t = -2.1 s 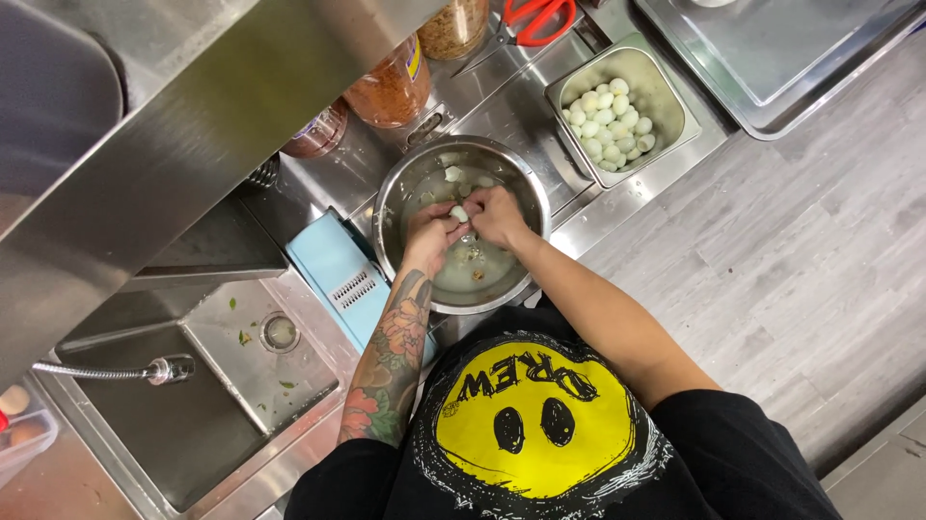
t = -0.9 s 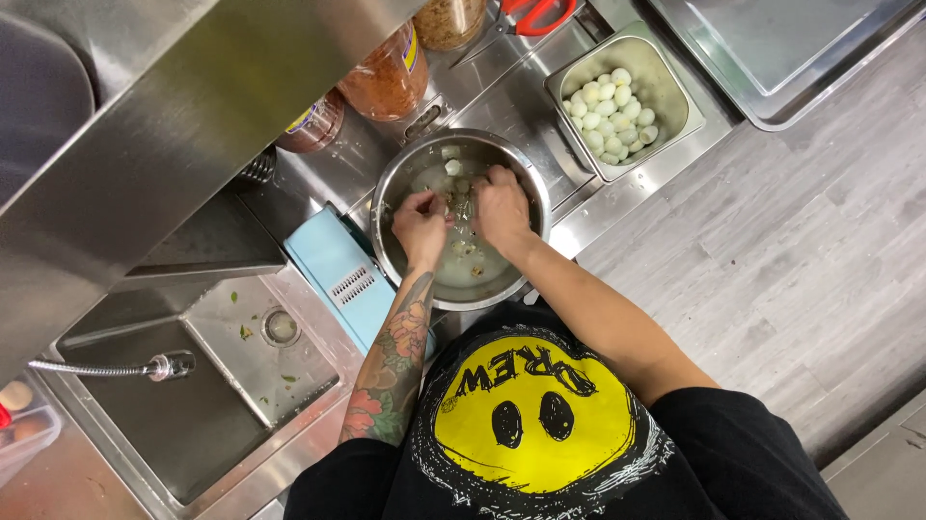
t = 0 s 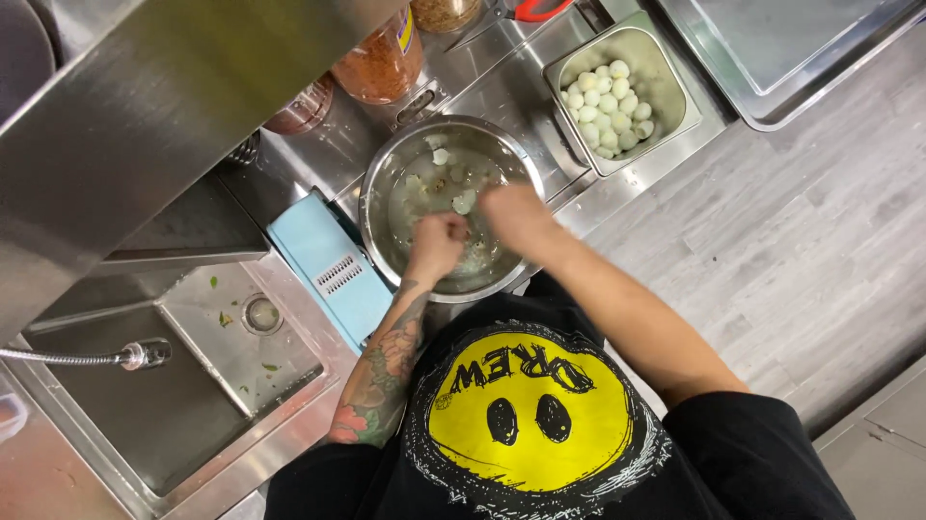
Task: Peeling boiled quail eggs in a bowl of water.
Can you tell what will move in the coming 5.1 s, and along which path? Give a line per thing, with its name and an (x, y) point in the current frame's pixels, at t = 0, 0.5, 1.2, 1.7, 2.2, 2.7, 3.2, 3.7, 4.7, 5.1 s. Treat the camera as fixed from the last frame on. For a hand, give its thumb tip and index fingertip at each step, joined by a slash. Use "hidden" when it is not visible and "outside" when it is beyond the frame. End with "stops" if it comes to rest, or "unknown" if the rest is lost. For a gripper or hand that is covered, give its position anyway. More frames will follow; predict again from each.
speckled quail egg: hidden hidden (459, 191) (448, 199) (446, 196) (451, 205) (446, 209) (449, 209) (450, 203) (451, 200)
left hand: (462, 235)/(468, 226) (429, 215)/(432, 195) (450, 202)/(449, 191) (449, 202)/(445, 190) (452, 201)/(450, 189) (463, 209)/(451, 194) (457, 212)/(447, 199) (456, 212)/(449, 199) (457, 209)/(448, 196) (453, 203)/(450, 194)
right hand: (501, 217)/(493, 214) (485, 231)/(473, 214) (459, 183)/(456, 194) (455, 199)/(450, 196) (455, 191)/(452, 200) (463, 201)/(463, 199) (461, 206)/(458, 203) (470, 205)/(463, 202) (461, 212)/(468, 206) (467, 210)/(469, 210)

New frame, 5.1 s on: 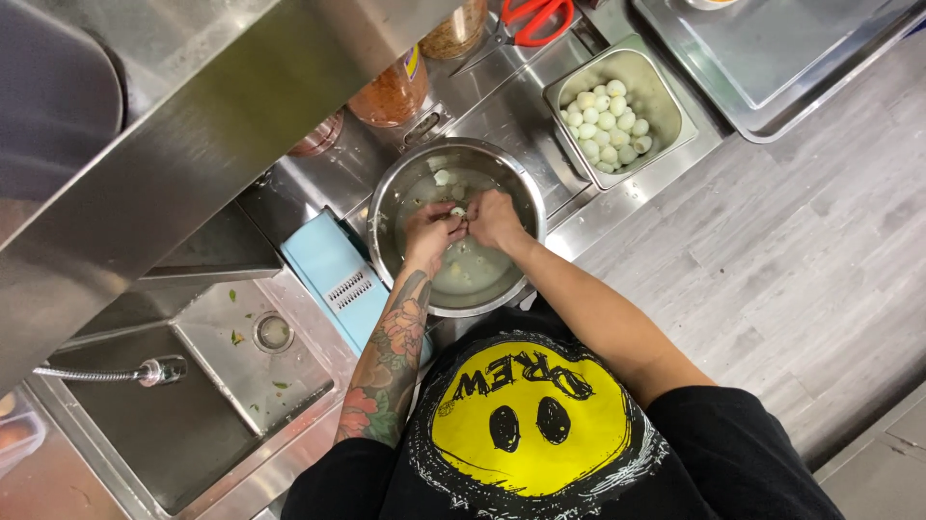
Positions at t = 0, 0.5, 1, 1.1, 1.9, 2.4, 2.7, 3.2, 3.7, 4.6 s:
speckled quail egg: (457, 212) (454, 210) (460, 211) (462, 211) (458, 212) (487, 192) (506, 179) (545, 152) (608, 92) hidden
left hand: (459, 216)/(457, 207) (459, 214)/(453, 204) (465, 215)/(455, 204) (466, 215)/(456, 205) (449, 204)/(453, 207) (449, 212)/(440, 197) (452, 222)/(442, 202) (464, 217)/(458, 205) (469, 218)/(475, 213) (468, 216)/(460, 229)
right hand: (474, 223)/(476, 222) (472, 214)/(474, 212) (475, 219)/(477, 215) (475, 218)/(476, 214) (464, 217)/(461, 200) (472, 228)/(477, 213) (473, 240)/(485, 207) (538, 156)/(539, 140) (610, 101)/(605, 85) (488, 197)/(483, 190)

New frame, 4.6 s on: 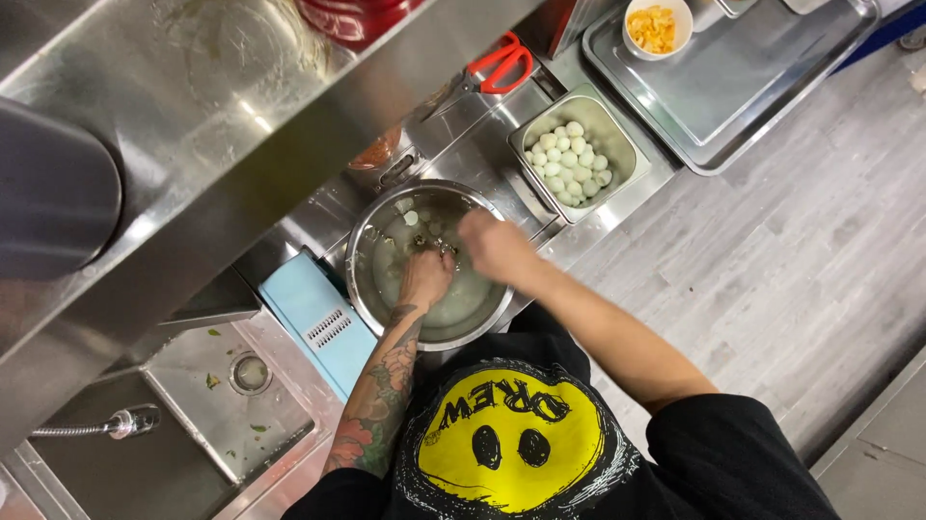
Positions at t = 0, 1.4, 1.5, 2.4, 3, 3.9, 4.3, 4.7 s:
left hand: (449, 254)/(442, 266) (439, 266)/(438, 252) (439, 268)/(434, 253) (442, 273)/(435, 252) (441, 269)/(437, 252) (432, 258)/(434, 254) (425, 257)/(433, 260) (410, 256)/(400, 257)
right hand: (469, 237)/(464, 230) (443, 261)/(442, 257) (445, 255)/(444, 253) (457, 259)/(453, 254) (441, 258)/(437, 251) (442, 250)/(442, 246) (444, 259)/(443, 256) (467, 273)/(456, 249)

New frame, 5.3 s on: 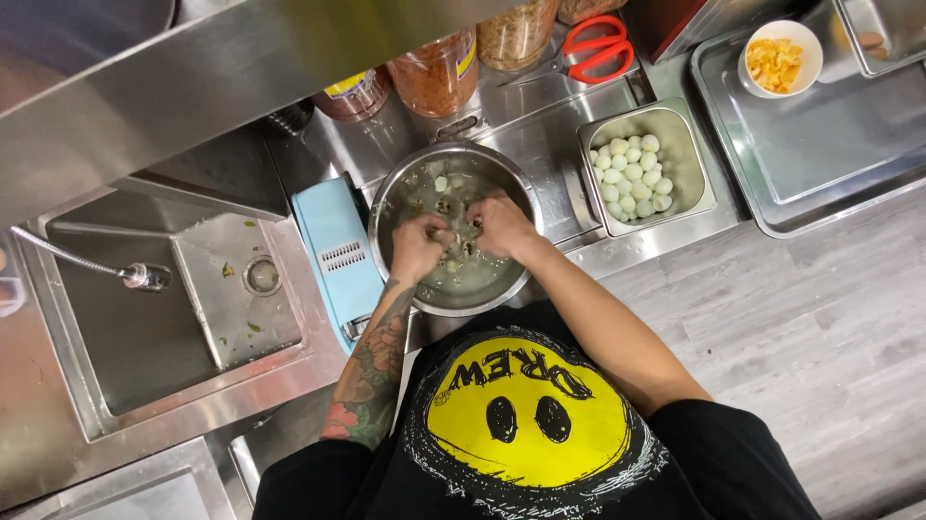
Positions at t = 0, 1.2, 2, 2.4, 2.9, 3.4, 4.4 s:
speckled quail egg: hidden hidden hidden hidden (446, 219) (447, 218) (474, 206)
left hand: (450, 236)/(445, 226) (444, 240)/(445, 227) (456, 229)/(453, 209) (438, 225)/(438, 205) (450, 223)/(449, 211) (449, 221)/(451, 214) (475, 279)/(476, 272)
right hand: (486, 238)/(471, 210) (493, 250)/(465, 239) (460, 221)/(459, 211) (499, 275)/(486, 279) (455, 218)/(450, 216) (455, 216)/(452, 224) (473, 202)/(469, 196)

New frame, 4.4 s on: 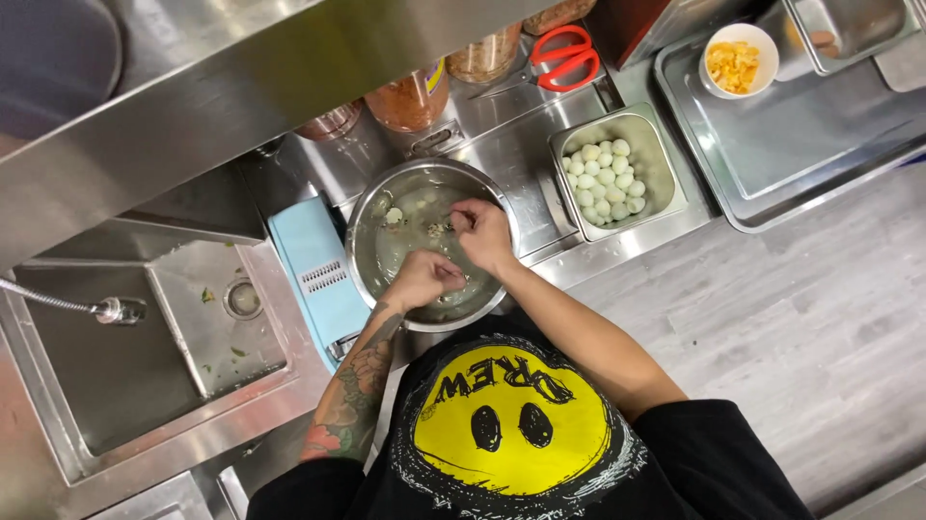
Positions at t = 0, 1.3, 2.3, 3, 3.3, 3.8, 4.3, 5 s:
speckled quail egg: (457, 220) (438, 235) (436, 235) (432, 233) (436, 237) (437, 232) (427, 253) (458, 239)
left hand: (462, 292)/(463, 285) (440, 242)/(440, 229) (436, 241)/(436, 223) (434, 242)/(434, 225) (438, 244)/(436, 227) (436, 241)/(436, 224) (427, 260)/(426, 246) (446, 236)/(449, 228)
right hand: (456, 216)/(452, 210) (448, 232)/(447, 229) (447, 232)/(446, 230) (451, 224)/(446, 220) (444, 232)/(442, 230) (453, 233)/(453, 228) (429, 253)/(436, 249) (471, 238)/(472, 243)

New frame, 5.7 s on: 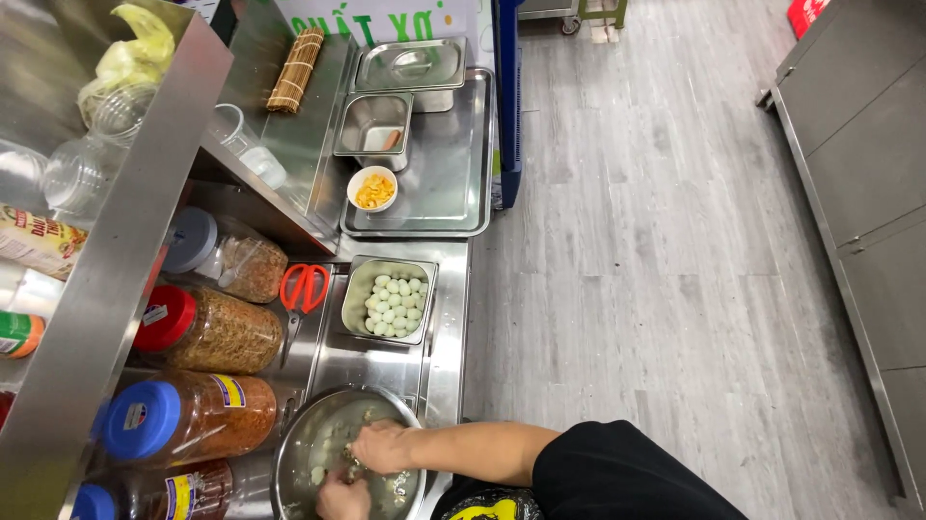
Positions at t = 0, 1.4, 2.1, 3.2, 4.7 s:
speckled quail egg: hidden (349, 481) (332, 428) hidden hidden
left hand: (360, 478)/(347, 471) (339, 477)/(336, 476) (375, 479)/(368, 473) (384, 500)/(375, 494) (350, 474)/(347, 467)
right hand: (381, 457)/(384, 455) (370, 459)/(364, 442) (339, 439)/(330, 428) (396, 452)/(384, 447) (389, 456)/(380, 461)

